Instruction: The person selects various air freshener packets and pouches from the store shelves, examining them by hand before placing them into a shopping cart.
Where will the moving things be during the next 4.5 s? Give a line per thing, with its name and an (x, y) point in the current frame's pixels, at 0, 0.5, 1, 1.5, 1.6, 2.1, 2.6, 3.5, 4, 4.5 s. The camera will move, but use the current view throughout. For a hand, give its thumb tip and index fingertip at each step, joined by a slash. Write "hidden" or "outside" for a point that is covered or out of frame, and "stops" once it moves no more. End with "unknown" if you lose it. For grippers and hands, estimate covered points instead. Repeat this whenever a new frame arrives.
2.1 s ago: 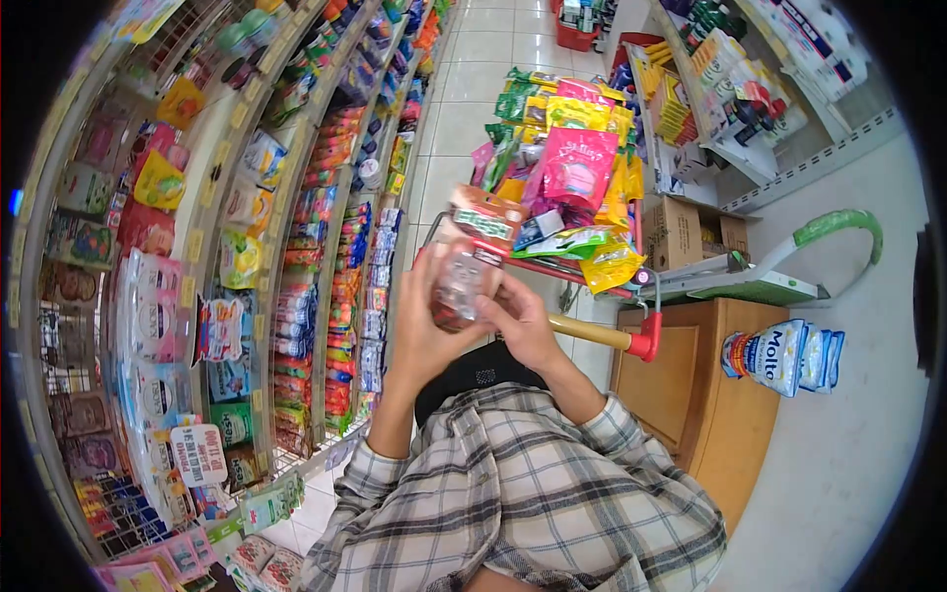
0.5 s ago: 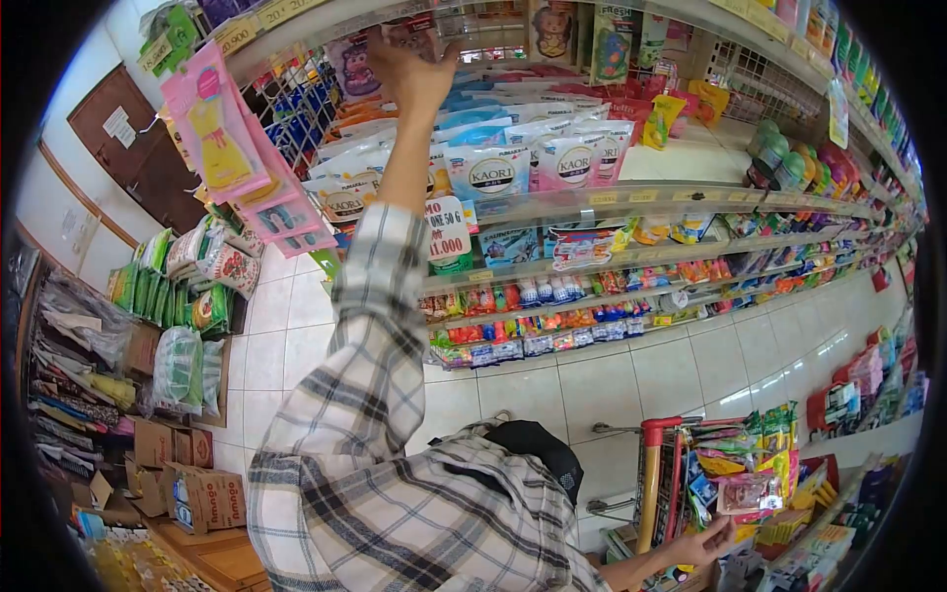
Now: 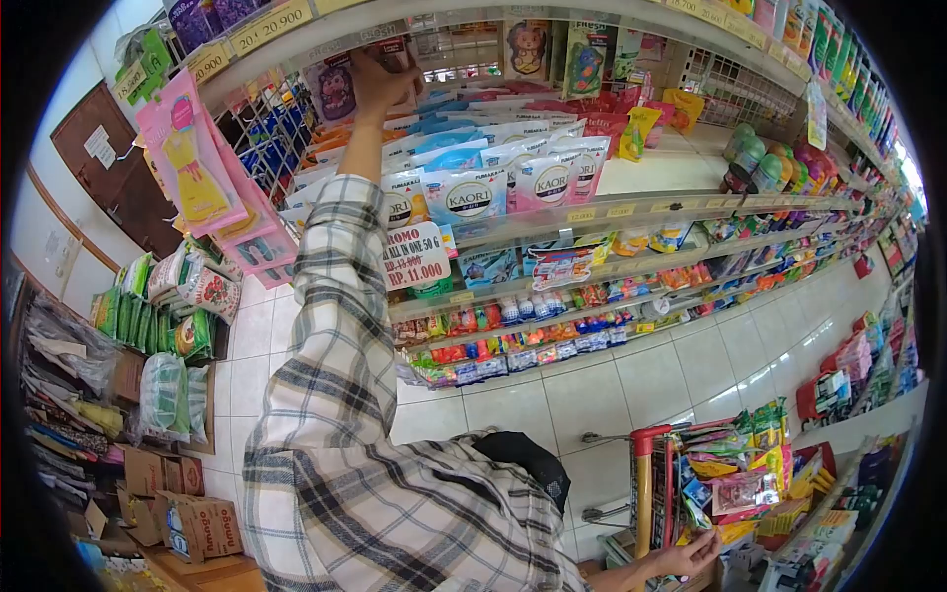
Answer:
brown Fresh air freshener packet: (392, 59) (379, 66) (361, 53) (370, 51) (361, 50) (369, 50) (386, 51) (360, 56) (373, 78) (667, 333)
left hand: (418, 70)/(363, 37) (407, 73)/(368, 53) (393, 55)/(335, 34) (421, 55)/(361, 40) (402, 53)/(349, 43) (404, 65)/(354, 41) (419, 65)/(377, 29) (402, 65)/(357, 37) (412, 93)/(354, 60) (642, 373)/(648, 298)
right hand: (714, 535)/(718, 530) (728, 503)/(732, 500) (733, 488)/(735, 483) (728, 483)/(730, 479) (725, 488)/(728, 485) (722, 491)/(725, 487) (717, 484)/(722, 480) (710, 488)/(714, 484) (708, 478)/(708, 476) (682, 458)/(691, 449)

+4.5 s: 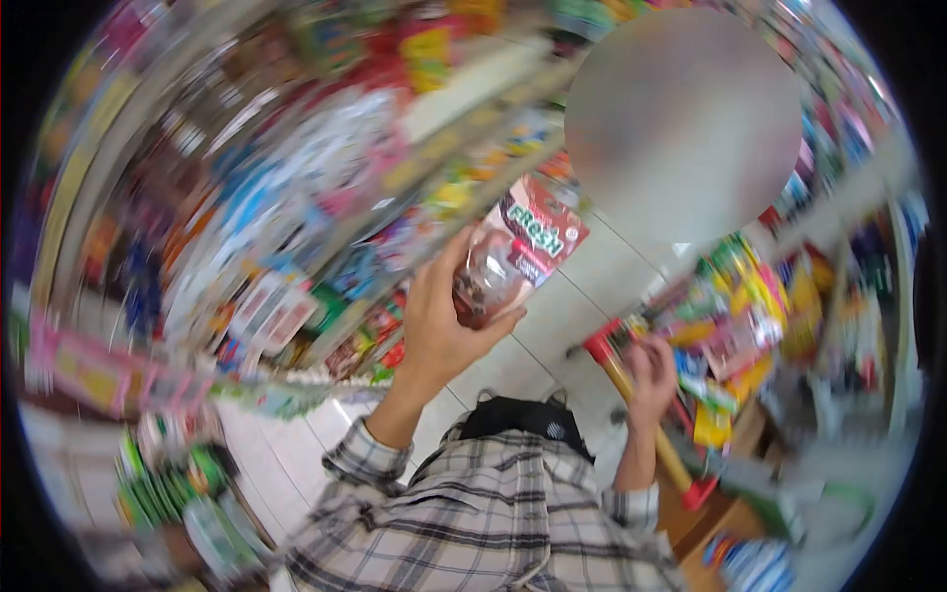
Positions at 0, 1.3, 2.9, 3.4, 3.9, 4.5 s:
brown Fresh air freshener packet: (513, 252) (742, 349) (735, 345) stops
brown Fresh air freshener packet: (176, 168) (176, 168) hidden hidden (135, 179) (149, 178)
left hand: (513, 307)/(462, 231) (534, 325)/(521, 292) unknown
right hand: (636, 354)/(642, 338) (758, 355)/(761, 358) unknown

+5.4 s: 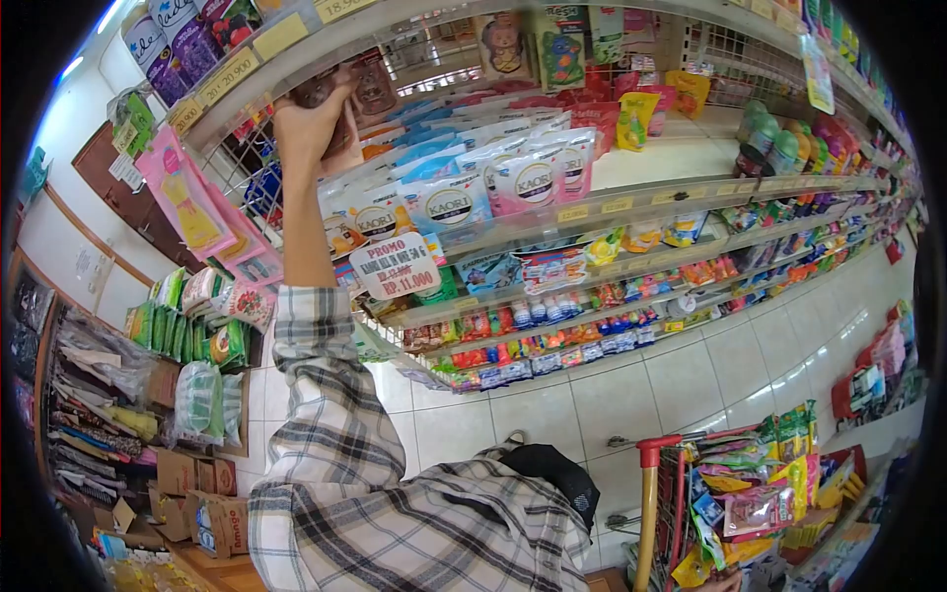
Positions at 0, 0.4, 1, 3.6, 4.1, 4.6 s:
brown Fresh air freshener packet: (327, 111) (390, 147) (701, 526) (757, 507) stops
purple Fresh air freshener packet: (321, 110) (321, 110) (321, 110) (295, 94) (340, 118) (399, 152)
left hand: (344, 88)/(317, 80) (422, 193)/(373, 146) (698, 566)/(764, 511) (322, 93)/(275, 88) unknown
right hand: (741, 574)/(738, 575) (738, 576)/(738, 573) (714, 564)/(729, 557) (747, 565)/(742, 567) unknown

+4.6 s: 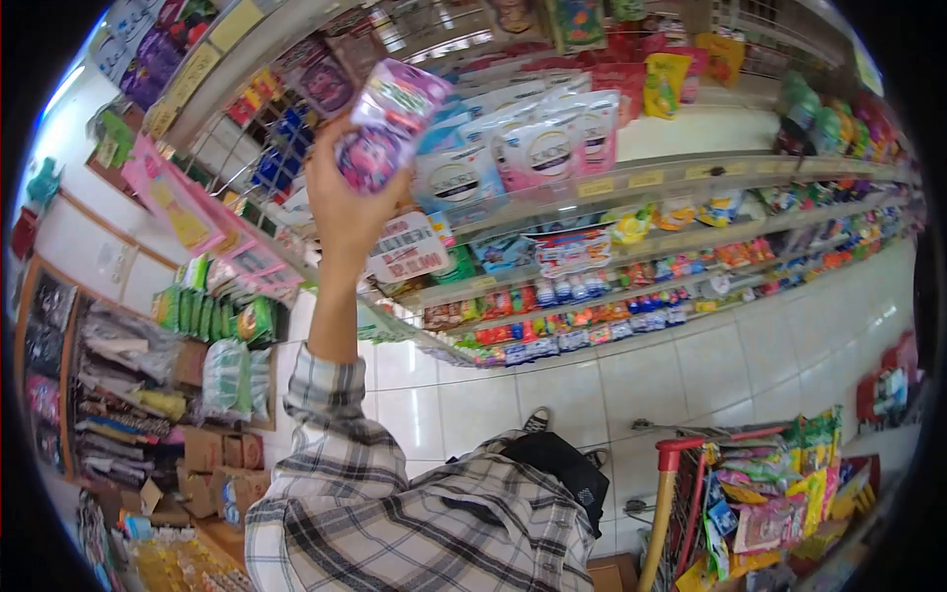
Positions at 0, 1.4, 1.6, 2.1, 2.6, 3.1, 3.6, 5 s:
purple Fresh air freshener packet: (388, 127) (770, 562) (766, 534) stops
purple Fresh air freshener packet: (317, 77) (317, 77) (317, 77) (317, 77) (299, 86) (315, 83) hidden (737, 465)
left hand: (405, 166)/(356, 130) (656, 473)/(681, 454) (633, 432)/(651, 407) (407, 199)/(391, 173) (328, 79)/(287, 88) (319, 40)/(273, 41) (304, 52)/(258, 52) (740, 517)/(778, 414)
right hand: (768, 590)/outside (797, 581)/(797, 576) (796, 545)/(802, 545) (804, 566)/(808, 569) (794, 556)/(800, 548) (776, 575)/(777, 568) (776, 569)/(776, 563) (669, 512)/(704, 506)

